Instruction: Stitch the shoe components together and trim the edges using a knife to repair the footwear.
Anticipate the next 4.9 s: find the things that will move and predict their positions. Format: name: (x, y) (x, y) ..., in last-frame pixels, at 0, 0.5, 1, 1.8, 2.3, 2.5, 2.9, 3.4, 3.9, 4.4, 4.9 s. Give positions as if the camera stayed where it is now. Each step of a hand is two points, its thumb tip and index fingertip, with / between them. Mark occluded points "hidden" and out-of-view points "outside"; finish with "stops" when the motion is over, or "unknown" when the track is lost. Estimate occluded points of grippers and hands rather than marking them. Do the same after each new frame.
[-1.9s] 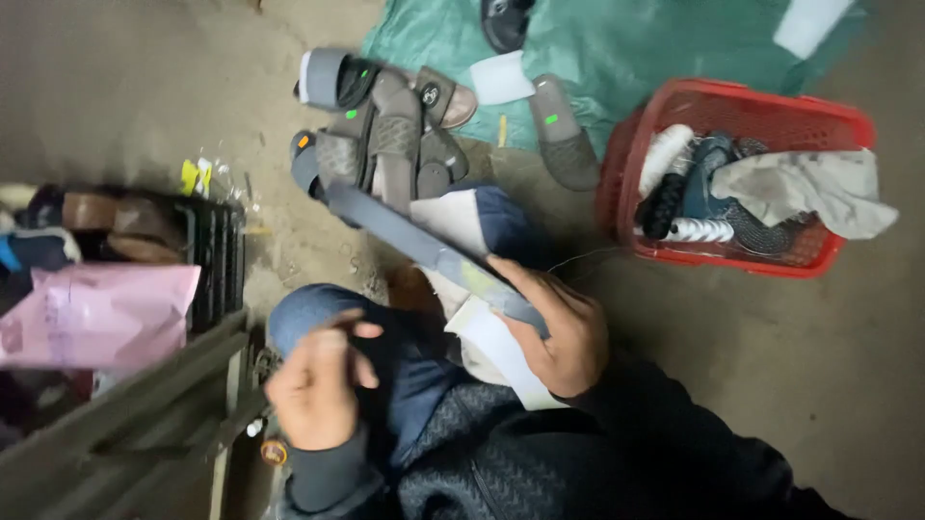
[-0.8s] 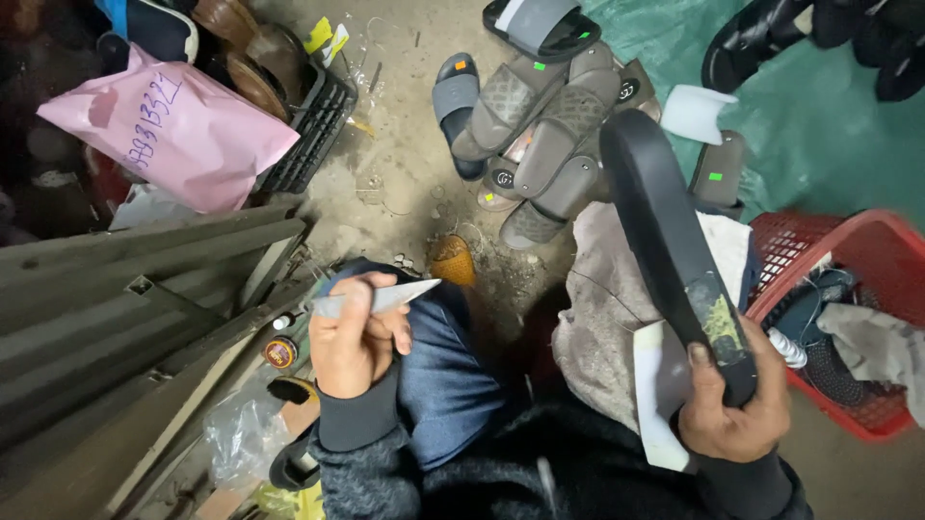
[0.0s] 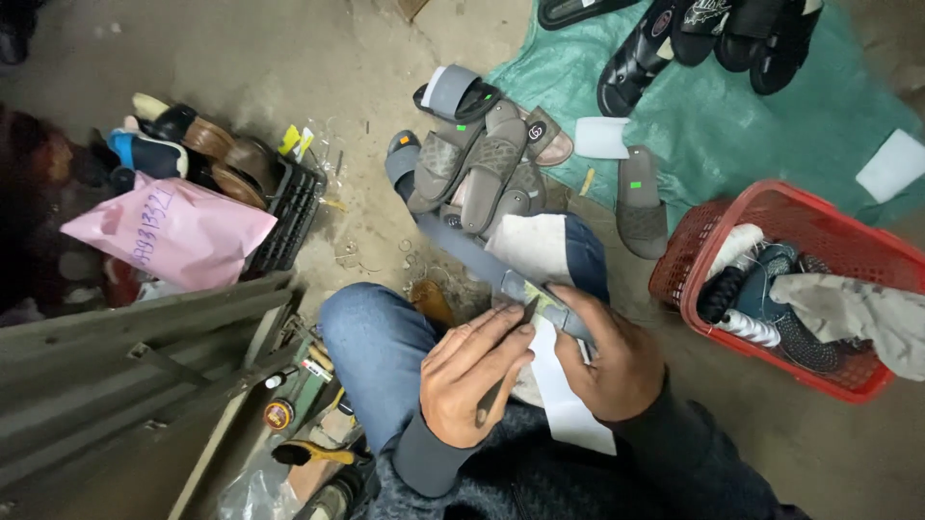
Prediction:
dark grey slide sandal with white strap: (503, 282) (507, 289) (503, 281) (509, 275) stops
flat metal knife: (499, 376) (505, 399) (518, 400) (498, 385) (501, 391) (524, 392) (516, 394) (482, 361) (513, 378) (500, 370) (517, 356)
left hand: (530, 353)/(532, 330) (527, 347)/(533, 339) (537, 346)/(548, 335) (519, 335)/(526, 313) (535, 342)/(538, 325) (544, 346)/(549, 325) (538, 345)/(540, 325) (495, 323)/(498, 328) (548, 339)/(550, 329) (544, 340)/(546, 329) (547, 322)/(561, 313)
right hand: (566, 331)/(558, 291) (561, 332)/(549, 297) (559, 320)/(552, 287) (557, 316)/(553, 281) (565, 312)/(559, 278) (567, 314)/(560, 278) (567, 315)/(561, 280) (564, 315)/(560, 279) (569, 312)/(561, 278) (574, 313)/(560, 278) (564, 303)/(558, 277)

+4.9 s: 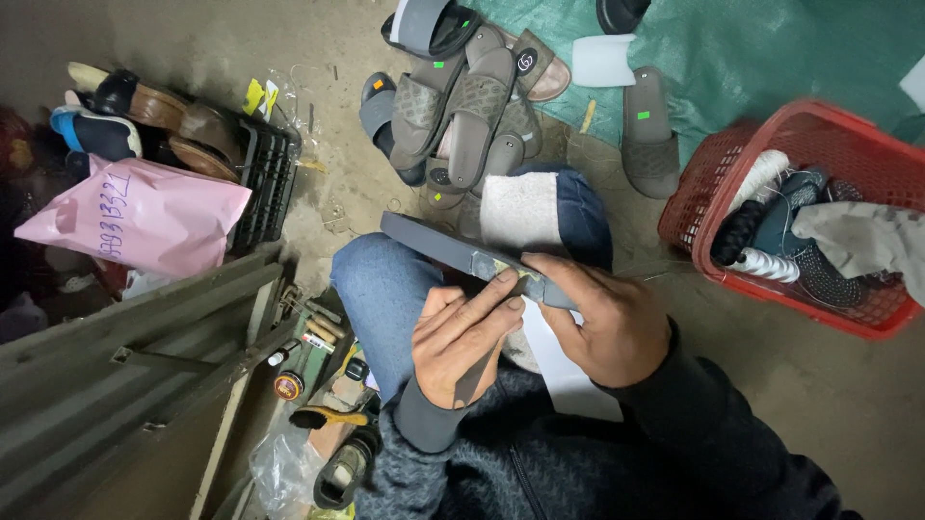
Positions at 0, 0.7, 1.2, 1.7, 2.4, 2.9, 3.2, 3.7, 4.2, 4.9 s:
dark grey slide sandal with white strap: (478, 261) (479, 255) (481, 251) (482, 252) (482, 261) (484, 261) (484, 254) (488, 254) (489, 248) (490, 244)
flat metal knife: (484, 354) (482, 356) (471, 325) (468, 328) (448, 325) (449, 337) (477, 360) (495, 358) (489, 356) (508, 366)
left hand: (515, 315)/(528, 305) (522, 323)/(527, 316) (511, 306)/(516, 291) (517, 301)/(517, 292) (493, 299)/(500, 292) (501, 305)/(506, 295) (521, 321)/(524, 313) (534, 318)/(537, 310) (527, 321)/(532, 305) (543, 308)/(545, 297)

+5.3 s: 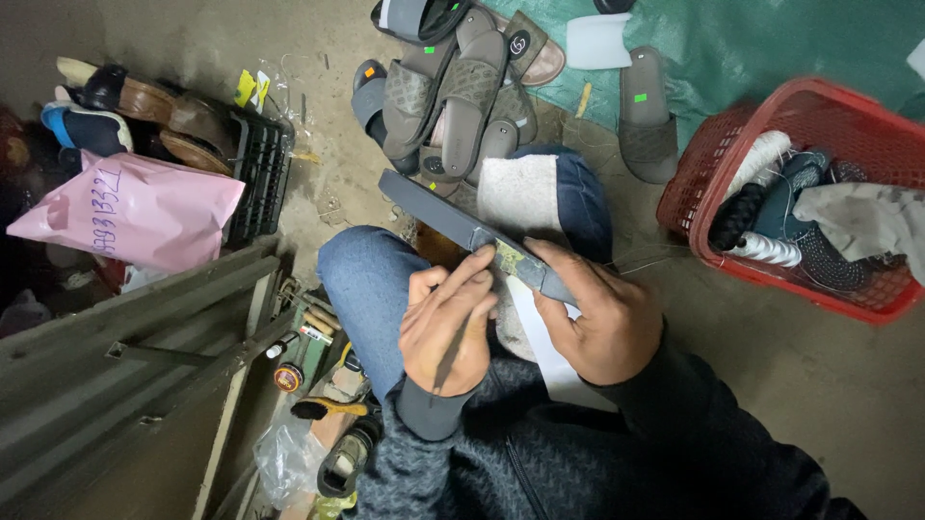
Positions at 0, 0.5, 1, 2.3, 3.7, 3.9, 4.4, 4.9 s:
flat metal knife: (457, 341) (470, 342) (484, 346) (456, 342) (449, 344) (425, 345) (432, 301) (479, 348)
left hand: (493, 298)/(498, 280) (511, 307)/(513, 291) (518, 296)/(521, 288) (492, 300)/(496, 282) (480, 295)/(479, 278) (458, 296)/(458, 279) (448, 294)/(475, 278) (502, 313)/(499, 311)

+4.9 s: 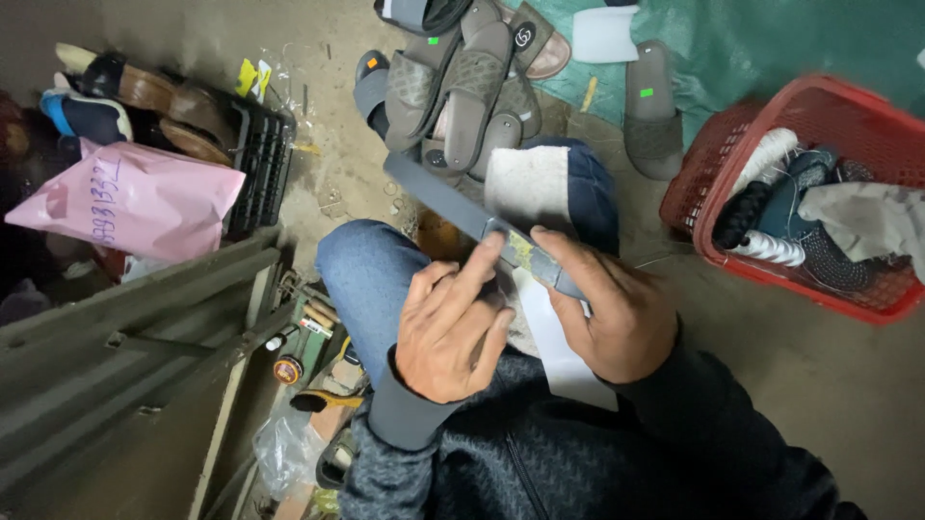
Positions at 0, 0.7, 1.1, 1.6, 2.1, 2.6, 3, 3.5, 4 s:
flat metal knife: (481, 344) (451, 376) (490, 360) (493, 366) (493, 374) (497, 366) (499, 364) (482, 349) (477, 372)
left hand: (505, 309)/(502, 307) (494, 330)/(488, 301) (512, 307)/(510, 285) (517, 304)/(519, 280) (510, 308)/(517, 291) (517, 301)/(520, 283) (519, 304)/(515, 289) (508, 298)/(505, 284) (522, 325)/(520, 308)

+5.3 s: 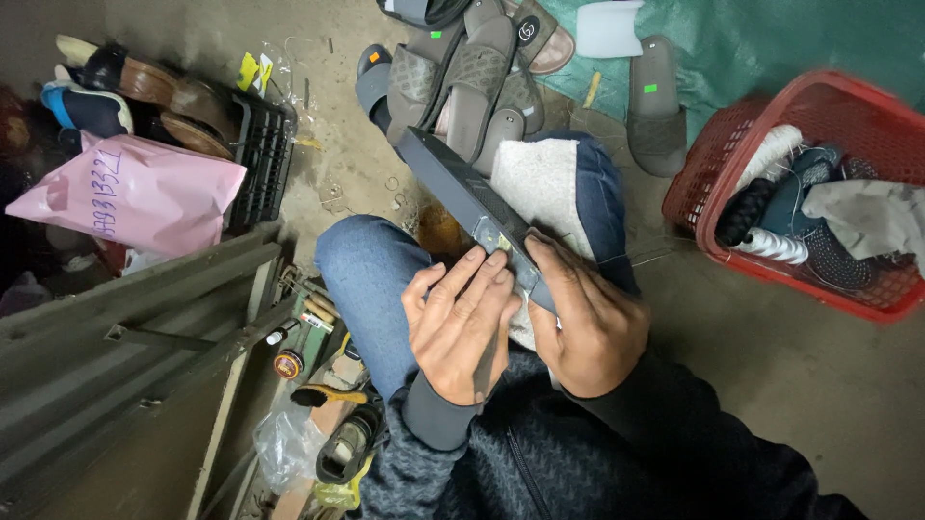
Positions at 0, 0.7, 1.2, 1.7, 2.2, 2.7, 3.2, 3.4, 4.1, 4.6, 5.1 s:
flat metal knife: (487, 361) (499, 364) (477, 368) (483, 363) (495, 367) (463, 361) (491, 372) (479, 370) (483, 358) (485, 365) (483, 347)
left hand: (517, 297)/(514, 280) (520, 297)/(520, 277) (511, 302)/(507, 282) (530, 318)/(525, 294) (520, 315)/(523, 297) (493, 308)/(495, 288) (522, 311)/(525, 292) (515, 311)/(520, 290) (516, 315)/(526, 296) (526, 317)/(532, 302) (520, 308)/(529, 292)
right hand: (532, 270)/(524, 238) (528, 272)/(522, 238) (529, 273)/(520, 240) (547, 268)/(535, 232) (544, 267)/(533, 234) (549, 266)/(535, 234) (547, 267)/(537, 231) (549, 269)/(538, 236) (553, 264)/(548, 231) stops

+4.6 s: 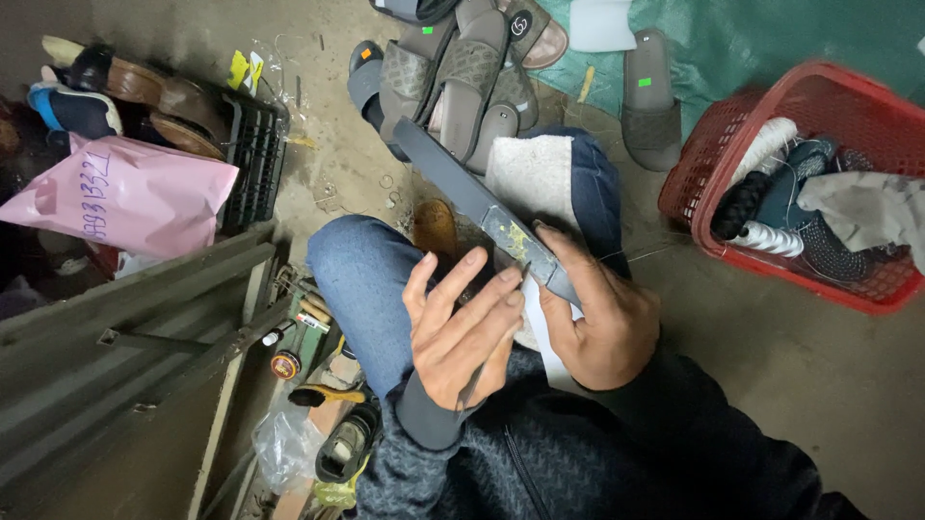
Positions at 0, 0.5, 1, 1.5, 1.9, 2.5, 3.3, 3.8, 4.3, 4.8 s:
dark grey slide sandal with white strap: (487, 212) (493, 210) (490, 211) (491, 209) (489, 211) (489, 210) (479, 236) (464, 287) (452, 278) (456, 272)
flat metal knife: (481, 364) (479, 345) (477, 350) (456, 366) (469, 363) (478, 362) (443, 358) (432, 363) (423, 372) (432, 361)
left hand: (522, 315)/(528, 300) (516, 306)/(525, 289) (514, 313)/(523, 292) (499, 318)/(508, 297) (510, 318)/(516, 298) (515, 308)/(522, 287) (501, 323)/(504, 297) (473, 352)/(476, 330) (472, 326)/(473, 306) (478, 310)/(480, 299)
right hand: (547, 264)/(538, 230) (550, 260)/(544, 226) (548, 262)/(542, 229) (549, 263)/(542, 230) (548, 263)/(541, 226) (549, 264)/(537, 231) (549, 269)/(529, 245) (530, 283)/(486, 269) (526, 256)/(510, 227) (523, 249)/(515, 228)

